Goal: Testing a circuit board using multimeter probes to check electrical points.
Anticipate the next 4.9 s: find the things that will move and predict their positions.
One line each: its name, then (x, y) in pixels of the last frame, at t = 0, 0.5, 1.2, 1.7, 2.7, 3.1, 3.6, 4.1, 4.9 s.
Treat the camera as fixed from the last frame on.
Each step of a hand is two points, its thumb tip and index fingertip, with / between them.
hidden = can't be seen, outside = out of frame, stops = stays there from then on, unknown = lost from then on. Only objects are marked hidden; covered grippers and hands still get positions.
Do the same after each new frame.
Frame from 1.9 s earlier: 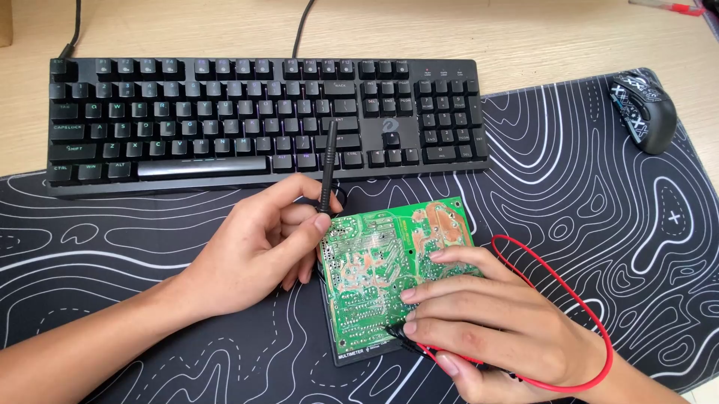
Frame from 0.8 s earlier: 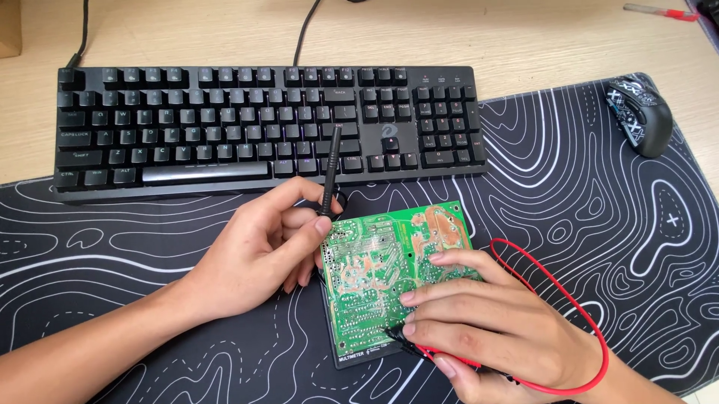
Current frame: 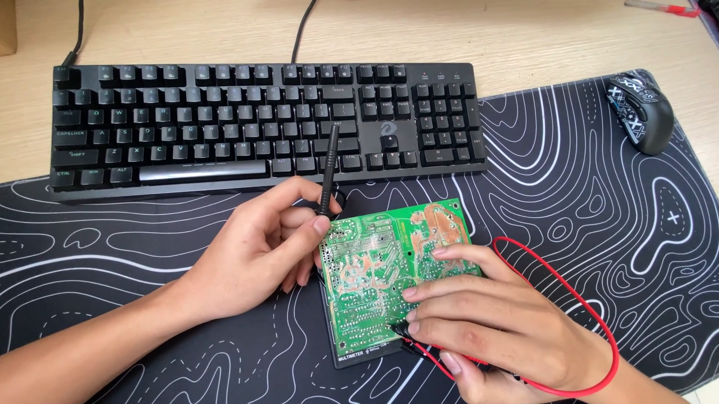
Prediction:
red multimeter probe with black tip: (446, 350) (447, 353) (449, 352) (450, 353) (455, 347) (446, 339) (427, 347) (423, 345) (427, 341)

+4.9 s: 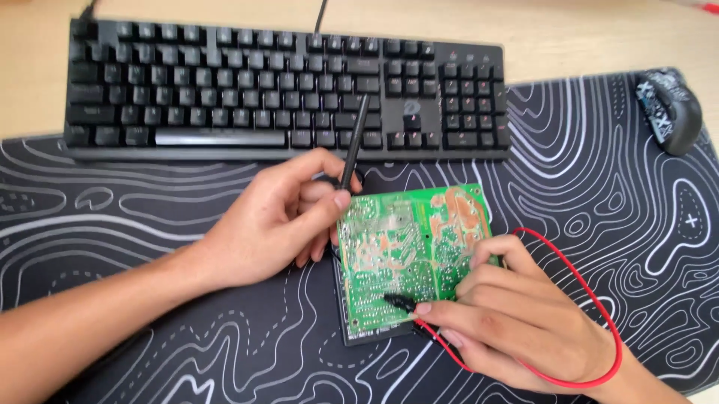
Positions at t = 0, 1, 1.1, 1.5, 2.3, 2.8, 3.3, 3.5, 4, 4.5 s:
red multimeter probe with black tip: (443, 322) (448, 321) (448, 321) (452, 320) (459, 320) (459, 321) (457, 321) (457, 322) (457, 322) (462, 316)
right hand: (446, 334)/(420, 309) (454, 330)/(427, 305) (453, 331)/(426, 306) (454, 326)/(430, 305) (459, 322)/(437, 308) (458, 325)/(437, 308) (457, 326)/(437, 309) (457, 327)/(437, 310) (457, 327)/(434, 310) (461, 321)/(440, 307)

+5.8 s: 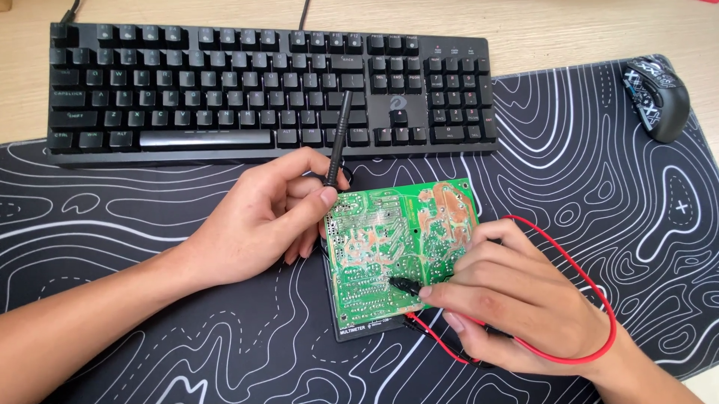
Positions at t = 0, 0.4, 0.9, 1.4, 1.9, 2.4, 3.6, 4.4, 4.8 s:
red multimeter probe with black tip: (446, 306) (449, 298) (446, 288) stops
right hand: (445, 309)/(425, 299) (451, 300)/(429, 285) (446, 296)/(421, 274) stops

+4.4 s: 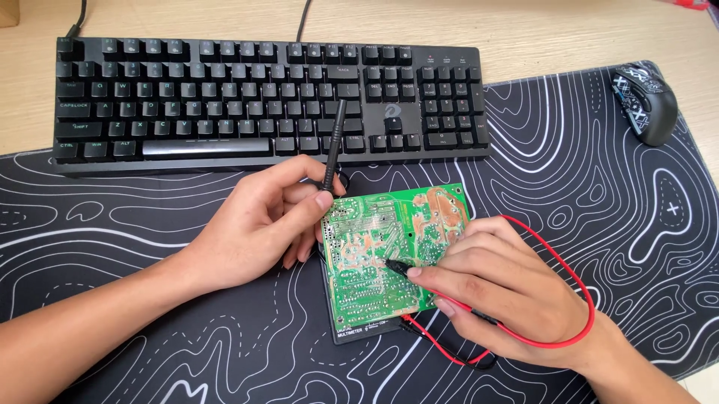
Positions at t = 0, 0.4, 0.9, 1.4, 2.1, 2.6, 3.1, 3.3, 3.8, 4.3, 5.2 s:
red multimeter probe with black tip: (439, 292) (439, 290) (440, 290) (439, 297) (434, 315) (432, 308) (436, 305) (434, 306) (433, 304) (443, 290) (446, 284)
right hand: (438, 300)/(413, 278) (438, 300)/(413, 278) (437, 301)/(413, 277) (436, 303)/(413, 282) (430, 334)/(414, 296) (436, 318)/(413, 290) (440, 309)/(415, 288) (437, 310)/(415, 290) (436, 313)/(413, 288) (442, 299)/(416, 277) (448, 295)/(419, 274)

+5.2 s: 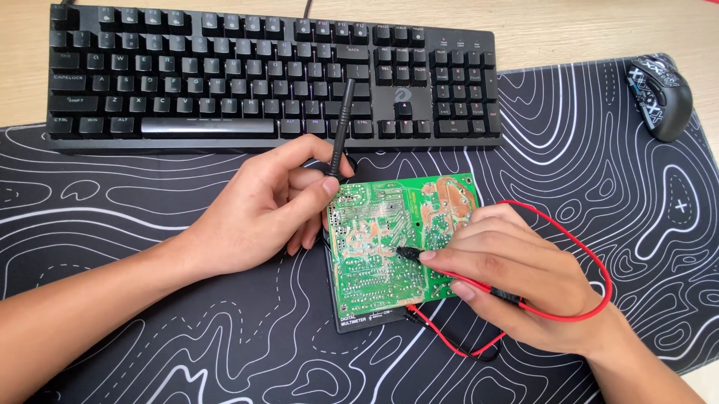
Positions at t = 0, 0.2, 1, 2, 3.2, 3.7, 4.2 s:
red multimeter probe with black tip: (454, 274) (452, 273) (453, 274) (448, 284) (441, 298) (442, 302) (444, 303)
right hand: (455, 286)/(427, 263) (453, 285)/(427, 260) (455, 287)/(427, 264) (446, 292)/(422, 270) (447, 312)/(418, 279) (451, 319)/(421, 282) (449, 319)/(422, 284)

